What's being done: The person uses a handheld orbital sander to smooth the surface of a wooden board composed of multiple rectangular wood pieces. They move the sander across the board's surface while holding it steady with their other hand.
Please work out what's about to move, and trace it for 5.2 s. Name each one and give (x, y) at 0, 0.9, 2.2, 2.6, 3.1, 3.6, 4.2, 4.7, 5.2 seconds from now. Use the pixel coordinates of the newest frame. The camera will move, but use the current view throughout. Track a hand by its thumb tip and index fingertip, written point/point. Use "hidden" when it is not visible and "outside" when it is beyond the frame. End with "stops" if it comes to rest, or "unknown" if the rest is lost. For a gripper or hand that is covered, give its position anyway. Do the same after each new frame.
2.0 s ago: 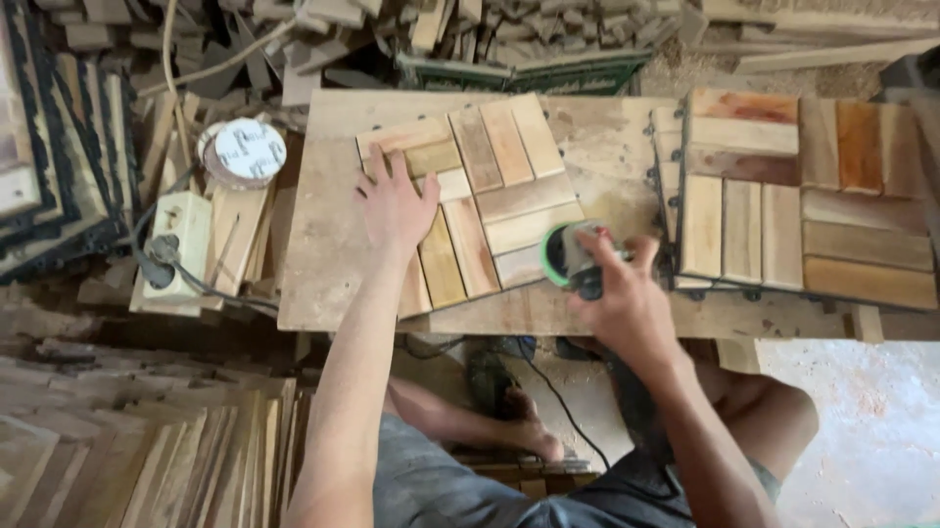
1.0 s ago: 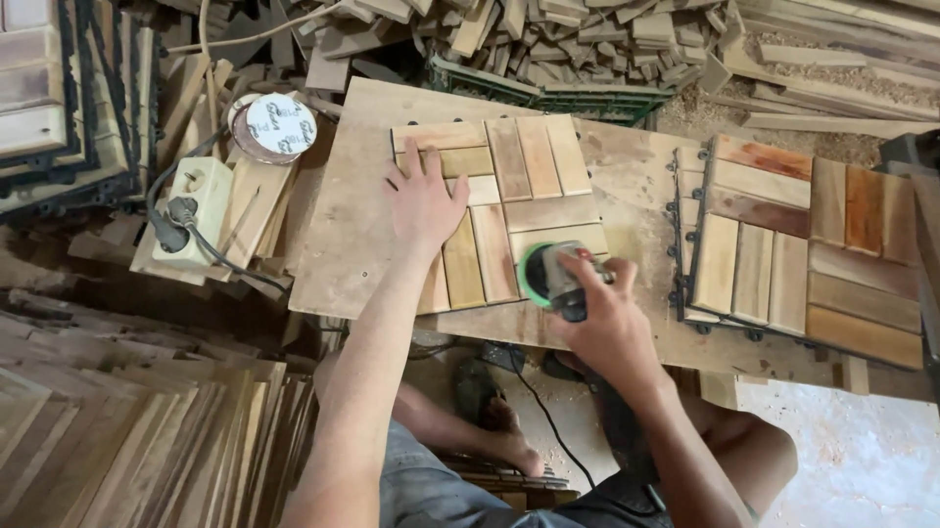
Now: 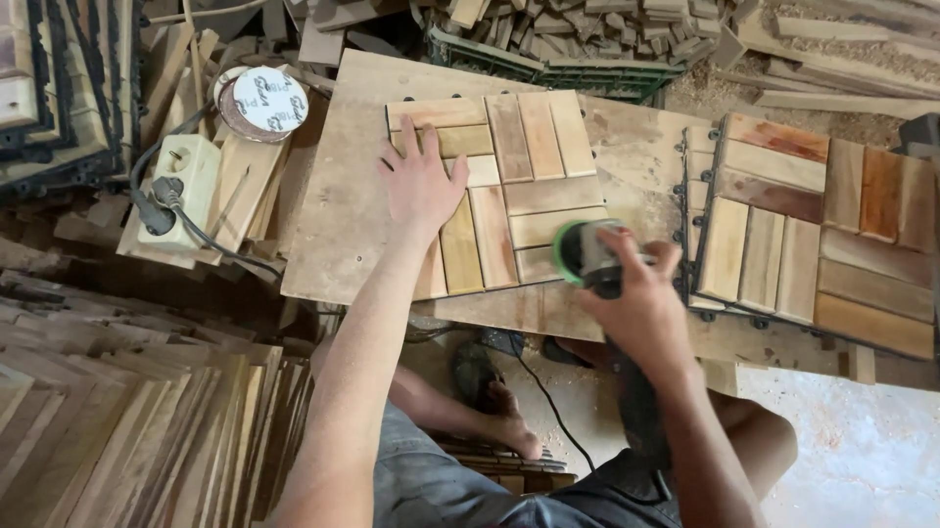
handheld sander with green pad: (593, 255) (620, 249) (567, 250) (604, 250) (608, 247) (618, 250) (581, 253) (629, 249) (544, 255)
right hand: (579, 304)/(600, 240) (605, 287)/(629, 228) (557, 295)/(574, 231) (593, 292)/(612, 229) (599, 287)/(618, 228) (610, 292)/(630, 232) (570, 299)/(586, 238) (618, 286)/(640, 229) (528, 306)/(540, 243)

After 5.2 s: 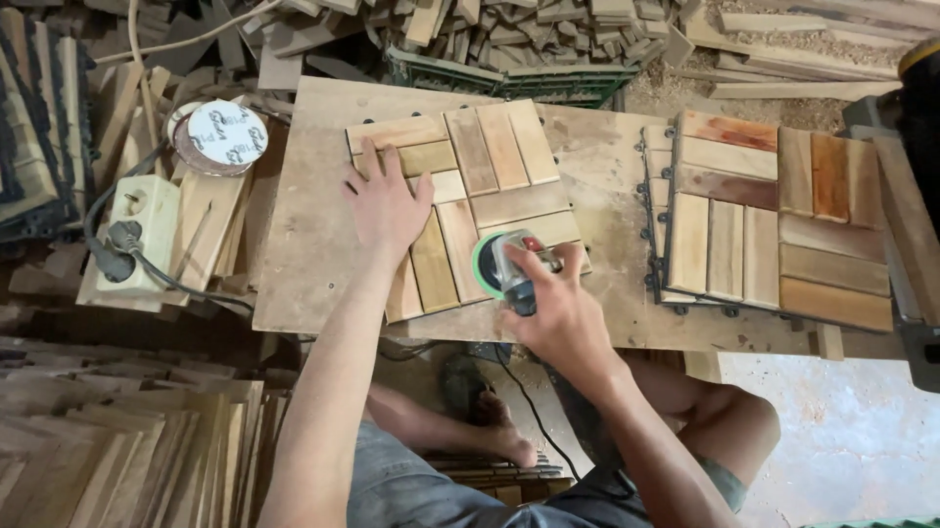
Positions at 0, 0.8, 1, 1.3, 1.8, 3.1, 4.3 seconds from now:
handheld sander with green pad: (513, 267) (604, 256) (588, 259) (543, 264) (567, 252) (593, 234) (565, 227)
right hand: (502, 319)/(508, 255) (592, 292)/(613, 234) (578, 301)/(595, 239) (536, 312)/(543, 248) (556, 298)/(574, 238) (577, 269)/(599, 212) (554, 262)/(573, 202)

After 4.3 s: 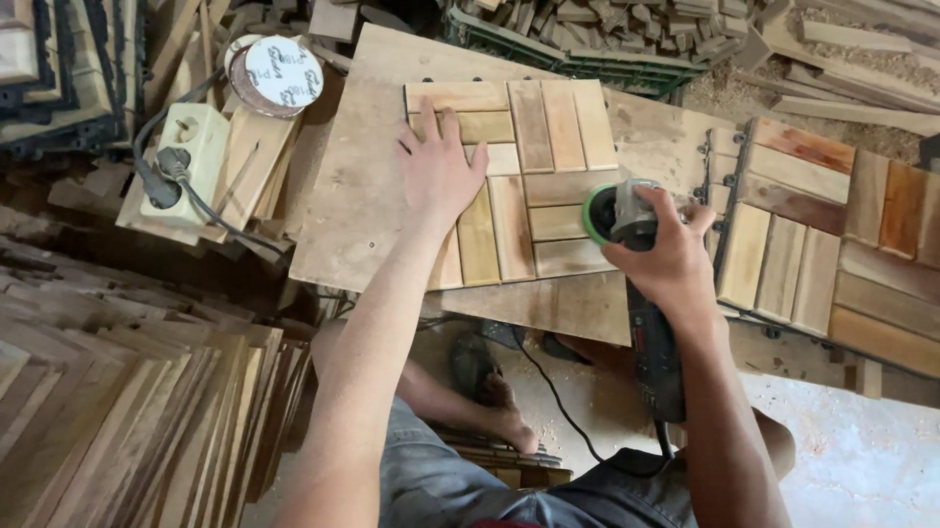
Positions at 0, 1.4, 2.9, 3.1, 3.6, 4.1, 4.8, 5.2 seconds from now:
handheld sander with green pad: (626, 219) (600, 219) (605, 216) (631, 218) (578, 218) (585, 219) (629, 202) (645, 185)
right hand: (609, 253)/(639, 194) (580, 257)/(606, 195) (588, 257)/(607, 196) (616, 253)/(640, 195) (561, 262)/(578, 204) (568, 260)/(587, 200) (609, 232)/(637, 178) (624, 214)/(656, 158)

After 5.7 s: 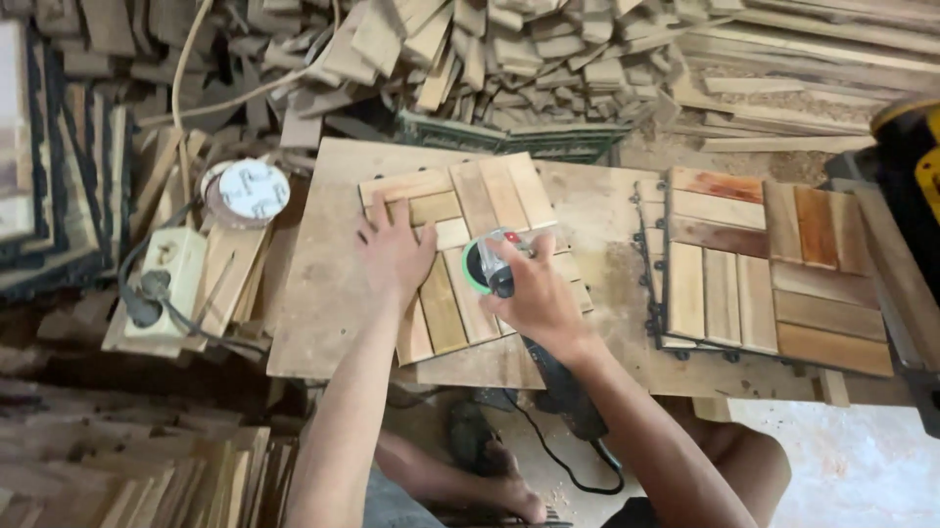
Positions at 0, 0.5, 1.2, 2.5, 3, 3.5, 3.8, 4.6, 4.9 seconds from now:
handheld sander with green pad: (498, 265) (561, 236) (560, 235) (587, 245) (536, 284) (547, 275) (543, 275) (538, 277) (581, 269)
square wooden slat tile: (473, 249) (472, 251) (472, 250) (472, 255) (470, 291) (471, 278) stops
left hand: (431, 231)/(404, 204) (433, 227)/(404, 202) (431, 228)/(402, 202) (441, 199)/(412, 179) (432, 235)/(409, 212) (445, 210)/(423, 194) (421, 236)/(402, 216) (428, 259)/(402, 227) (427, 258)/(401, 227)
right hand: (491, 303)/(487, 245) (552, 268)/(559, 219) (549, 266)/(557, 221) (570, 275)/(583, 228) (527, 321)/(533, 271) (536, 314)/(543, 260) (536, 314)/(542, 262) (528, 313)/(531, 262) (565, 301)/(578, 250)

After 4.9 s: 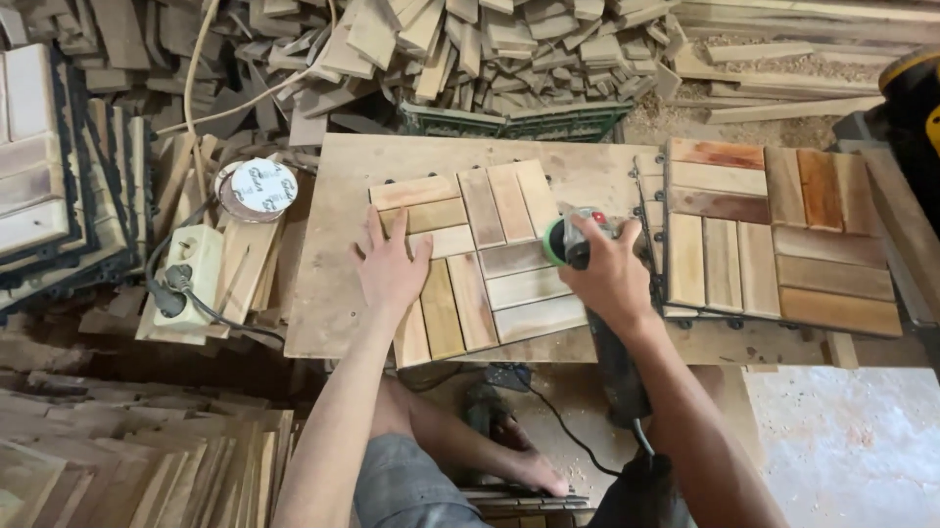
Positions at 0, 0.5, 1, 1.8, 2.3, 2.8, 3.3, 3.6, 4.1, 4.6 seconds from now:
handheld sander with green pad: (579, 242) (583, 230) (510, 255) (582, 240) (589, 236) (592, 258) (589, 257) (572, 246) (498, 264) (580, 253)
right hand: (565, 274)/(575, 224) (564, 262)/(577, 212) (497, 291)/(493, 237) (568, 270)/(578, 220) (574, 265)/(586, 216) (577, 289)/(594, 238) (569, 289)/(590, 238) (556, 279)/(569, 229) (489, 308)/(479, 249) (570, 287)/(574, 238)

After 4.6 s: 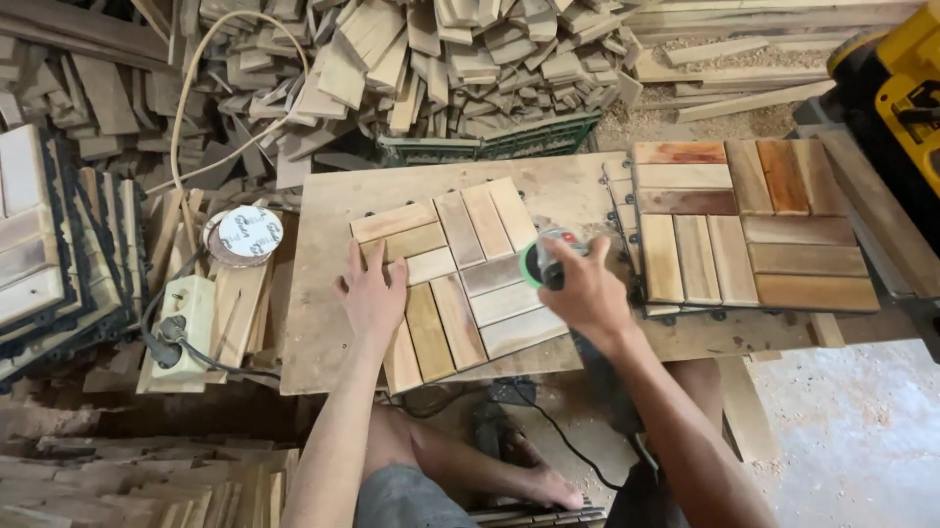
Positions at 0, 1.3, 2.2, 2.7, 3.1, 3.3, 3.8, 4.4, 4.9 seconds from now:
handheld sander with green pad: (554, 263) (541, 257) (493, 272) (537, 265) (503, 296) (540, 284) (504, 304) (574, 291) (514, 325)
right hand: (548, 297)/(547, 249) (531, 289)/(531, 237) (491, 312)/(478, 260) (534, 299)/(531, 253) (502, 336)/(493, 282) (539, 320)/(536, 271) (502, 343)/(497, 290) (567, 325)/(574, 273) (509, 371)/(506, 315)

